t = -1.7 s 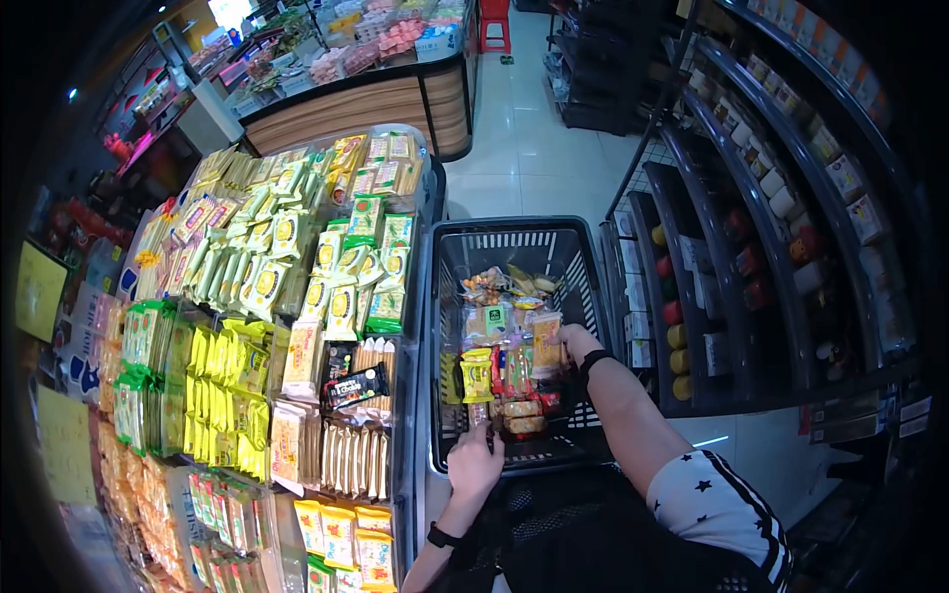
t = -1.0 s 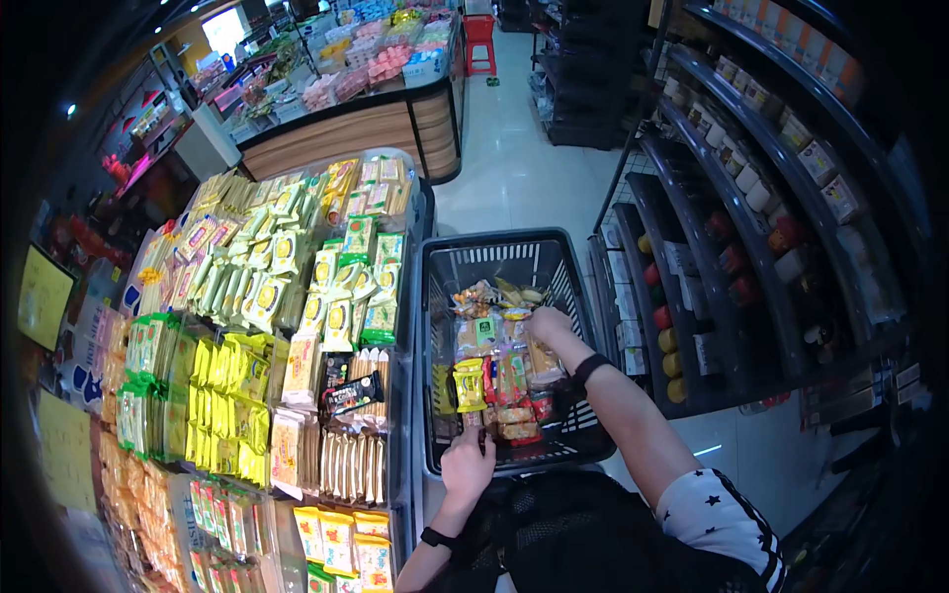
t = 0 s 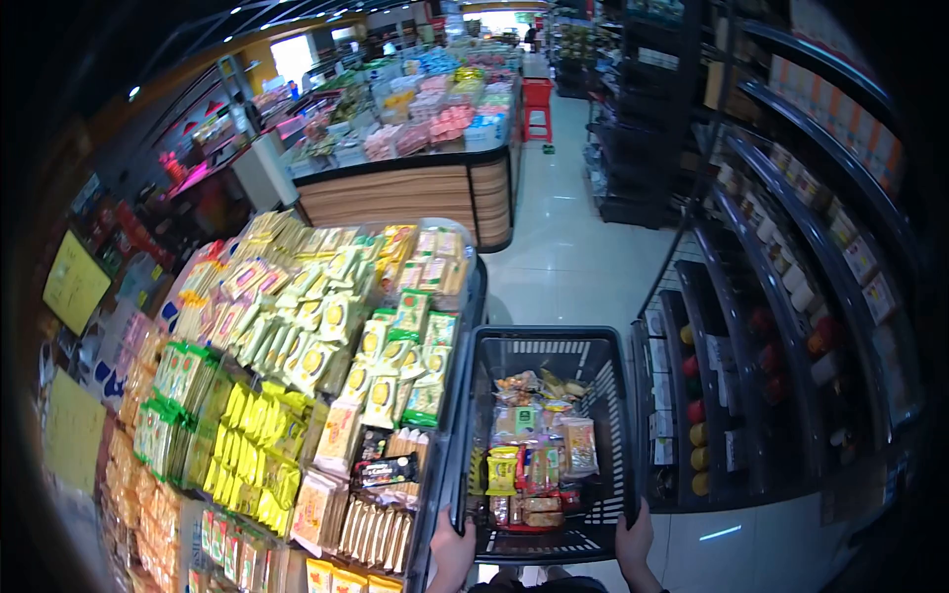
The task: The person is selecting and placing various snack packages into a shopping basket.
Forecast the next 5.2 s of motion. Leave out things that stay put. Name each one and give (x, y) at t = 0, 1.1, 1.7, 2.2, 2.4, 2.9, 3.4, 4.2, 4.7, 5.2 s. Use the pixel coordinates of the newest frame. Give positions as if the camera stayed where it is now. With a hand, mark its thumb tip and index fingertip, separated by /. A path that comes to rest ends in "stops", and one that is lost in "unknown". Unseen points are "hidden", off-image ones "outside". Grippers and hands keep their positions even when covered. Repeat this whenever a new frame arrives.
black plastic shopping basket: (544, 442) (548, 407) (553, 345) (552, 349) (554, 350) (551, 343) (550, 316) (553, 290) stops
tan clear-wrapped cracker pack: (580, 446) (574, 423) (577, 353) (586, 347) (587, 346) (585, 339) (580, 319) (580, 294) stops
left hand: (470, 522)/(449, 507) (471, 482)/(452, 465) (495, 404)/(474, 394) (502, 398)/(485, 390) (504, 396)/(487, 389) (507, 391)/(489, 387) (507, 348)/(488, 344) (499, 300)/(486, 297) (496, 293)/(485, 291) (478, 283)/(463, 269)
right hand: (622, 518)/(642, 497) (619, 486)/(639, 467) (625, 395)/(637, 377) (634, 390)/(643, 375) (636, 386)/(643, 370) (638, 374)/(646, 356) (627, 345)/(635, 329) (612, 312)/(623, 300) (609, 304)/(619, 298) (511, 262)/(512, 242)

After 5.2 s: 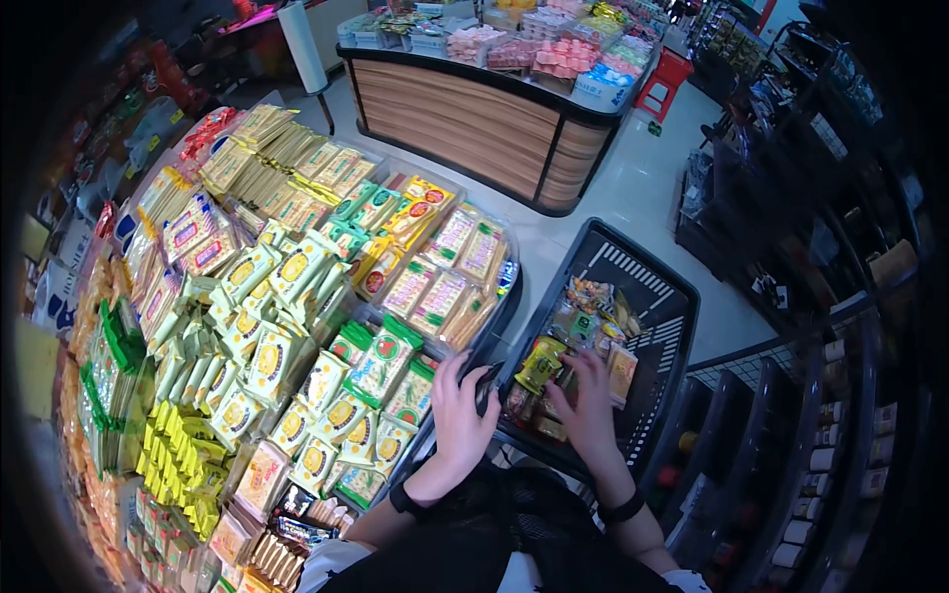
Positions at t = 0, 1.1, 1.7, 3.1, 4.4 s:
green and white snack packet: (383, 360) (419, 338) (620, 359) (638, 373) (634, 362)
left hand: (491, 395)/(479, 365) (431, 371)/(405, 327) (548, 425)/(554, 390) (565, 410)/(566, 404) (544, 404)/(547, 393)
right hand: (556, 388)/(576, 357) (426, 355)/(441, 322) (635, 367)/(625, 338) (646, 359)/(655, 346) (619, 361)/(637, 343)

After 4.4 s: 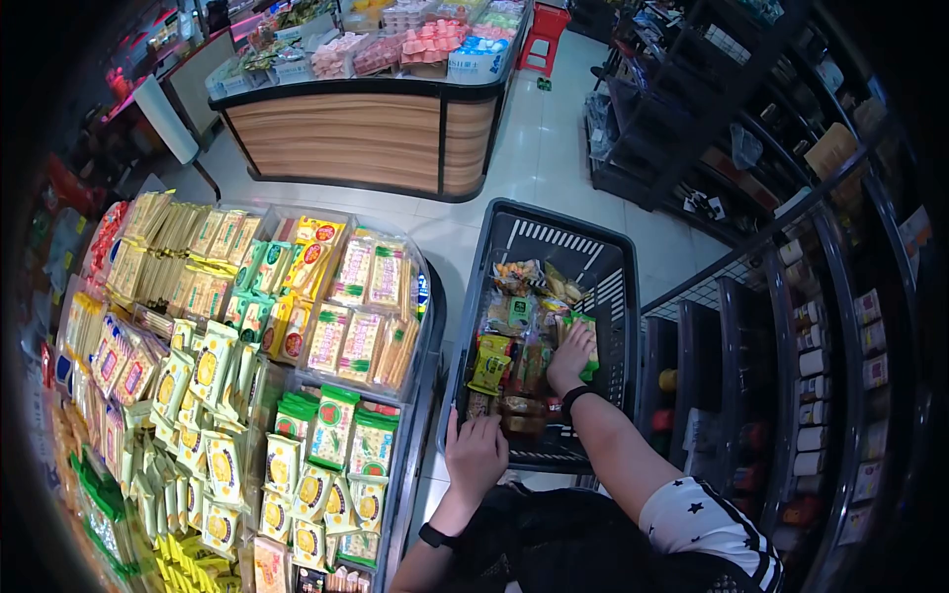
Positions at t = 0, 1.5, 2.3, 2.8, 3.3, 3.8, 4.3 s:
black plastic shopping basket: (546, 335) (546, 335) (546, 335) (546, 335) (551, 326) (550, 325) (532, 279)
tan clear-wrapped cracker pack: (575, 350) (496, 289) (508, 301) (508, 301) (503, 292) (500, 299) (472, 276)
green and white snack packet: (583, 341) hidden hidden (555, 311) (538, 290) (525, 297) hidden
left hand: (498, 432)/(496, 420) (499, 426)/(499, 409) (508, 424)/(509, 412) (496, 416)/(478, 391) (490, 408)/(461, 366) (490, 409)/(462, 362) (523, 382)/(500, 358)
right hand: (567, 344)/(580, 320) (482, 310)/(522, 279) (521, 278)/(538, 265) (639, 410)/(665, 392) (635, 407)/(648, 397) (633, 403)/(651, 388) (629, 307)/(641, 292)

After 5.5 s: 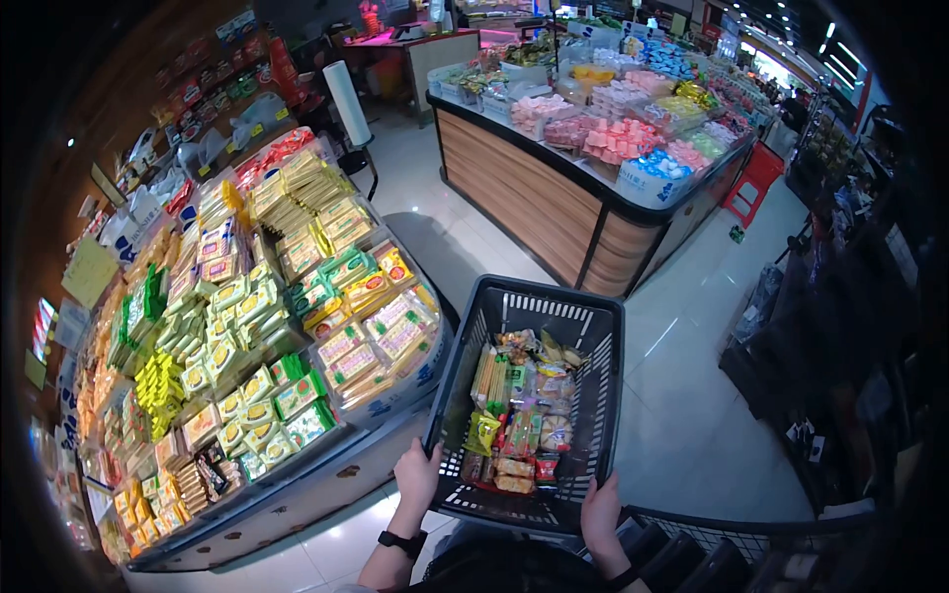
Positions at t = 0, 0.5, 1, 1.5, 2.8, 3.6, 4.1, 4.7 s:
black plastic shopping basket: (529, 403) (531, 389) (541, 347) (544, 317) (548, 310) (521, 247) stops
tan clear-wrapped cracker pack: (485, 377) (488, 370) (492, 335) (497, 305) (502, 300) (474, 246) stops
green and white snack packet: (500, 381) (510, 377) (514, 339) (510, 296) (494, 271) (486, 222) (503, 214) (488, 217)
left hand: (439, 446)/(424, 448) (456, 445)/(439, 449) (478, 403)/(460, 406) (483, 359)/(470, 361) (482, 348)/(467, 348) (483, 278)/(467, 281) (492, 266)/(478, 276) (485, 274)/(466, 276)
right hand: (594, 481)/(612, 468) (612, 457)/(628, 444) (626, 393)/(639, 380) (624, 352)/(636, 342) (612, 336)/(625, 327) (588, 241)/(593, 238) (597, 248)/(600, 240) (590, 235)/(593, 226)

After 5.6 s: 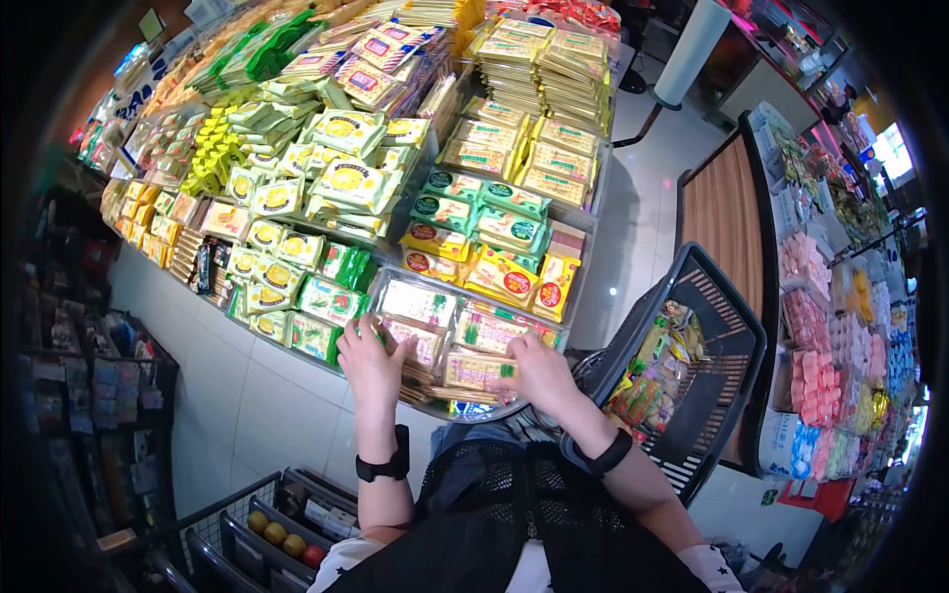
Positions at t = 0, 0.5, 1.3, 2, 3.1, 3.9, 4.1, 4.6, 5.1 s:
black plastic shopping basket: (675, 378) (675, 378) (675, 378) (675, 378) (690, 371) (690, 371) (693, 367) (714, 380) (704, 376)
tan clear-wrapped cracker pack: hidden hidden hidden hidden (702, 320) (709, 327) (718, 334) (755, 362) (742, 354)
green and white snack packet: hidden hidden hidden (677, 332) (718, 334) (723, 341) (730, 348) (766, 378) (754, 370)
pink-label cracker pack: (494, 329) (497, 339) (464, 331) (551, 327) (692, 332) (698, 330) (727, 353) (757, 376) (747, 367)
pink-label cracker pack: (414, 347) (432, 346) (409, 326) (526, 333) (682, 331) (687, 327) (714, 347) (743, 366) (732, 358)
left hand: (409, 344)/(367, 318) (415, 340)/(387, 322) (398, 332)/(376, 327) (529, 361)/(507, 332) (644, 392)/(644, 355) (648, 393)/(654, 355) (655, 396)/(660, 361) (692, 415)/(685, 379) (687, 403)/(678, 381)
right hand: (496, 383)/(515, 354) (512, 349)/(527, 329) (472, 350)/(464, 340) (547, 360)/(547, 336) (688, 338)/(701, 341) (699, 328)/(714, 337) (741, 353)/(734, 351) (745, 483)/(753, 482) (732, 473)/(738, 472)

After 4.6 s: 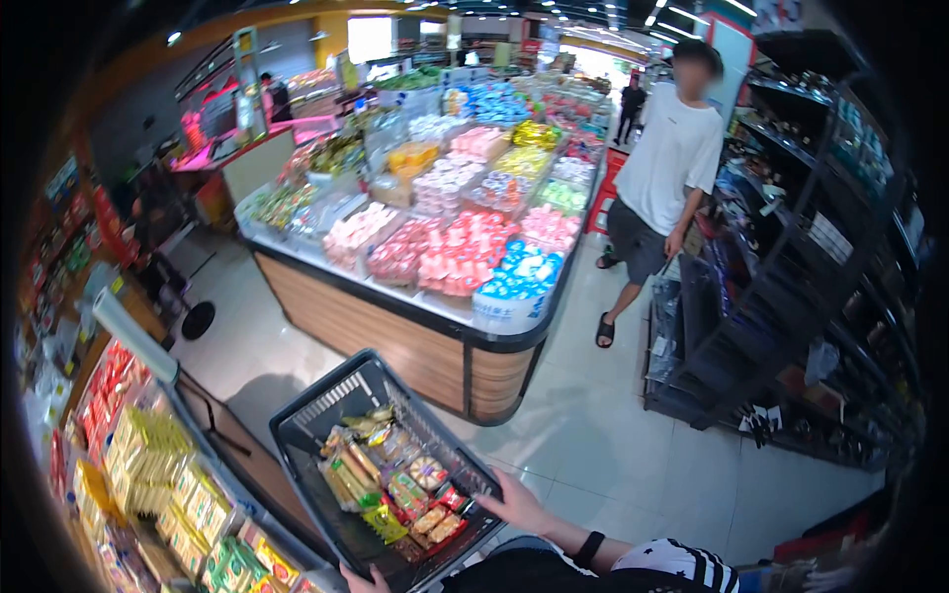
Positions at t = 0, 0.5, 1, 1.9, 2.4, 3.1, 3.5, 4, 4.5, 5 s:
black plastic shopping basket: (389, 471) (389, 473) (382, 481) (303, 473) (287, 469) (285, 476) (276, 457) (272, 440) (280, 448) (284, 446)
tan clear-wrapped cracker pack: (337, 483) (338, 480) (313, 497) (248, 523) (237, 512) (238, 479) (229, 459) (220, 440) (224, 461) (224, 478)
green and white snack packet: (350, 479) (352, 475) (319, 495) (250, 518) (239, 504) (241, 469) (233, 450) (224, 433) (228, 455) (227, 472)
pink-label cracker pack: (365, 463) (364, 458) (337, 475) (252, 499) (242, 484) (248, 452) (242, 435) (235, 419) (236, 438) (227, 457)
pink-label cracker pack: (359, 467) (358, 464) (332, 481) (250, 505) (240, 491) (245, 459) (239, 441) (231, 425) (233, 445) (226, 462)
left hand: (373, 563)/(342, 559) (366, 558)/(349, 557) (353, 571)/(343, 568) (301, 564)/(294, 571) (279, 552)/(277, 563) (273, 539)/(262, 546) (256, 521)/(238, 522) (228, 467)/(211, 463) (143, 492)/(151, 479) unknown
right hand: (483, 490)/(496, 463) (480, 484)/(487, 467) (464, 495)/(472, 481) (351, 462)/(359, 448) (337, 450)/(340, 440) (344, 446)/(343, 424) (329, 438)/(330, 418) (315, 429)/(316, 408) (317, 437)/(318, 417) (296, 440)/(294, 415)

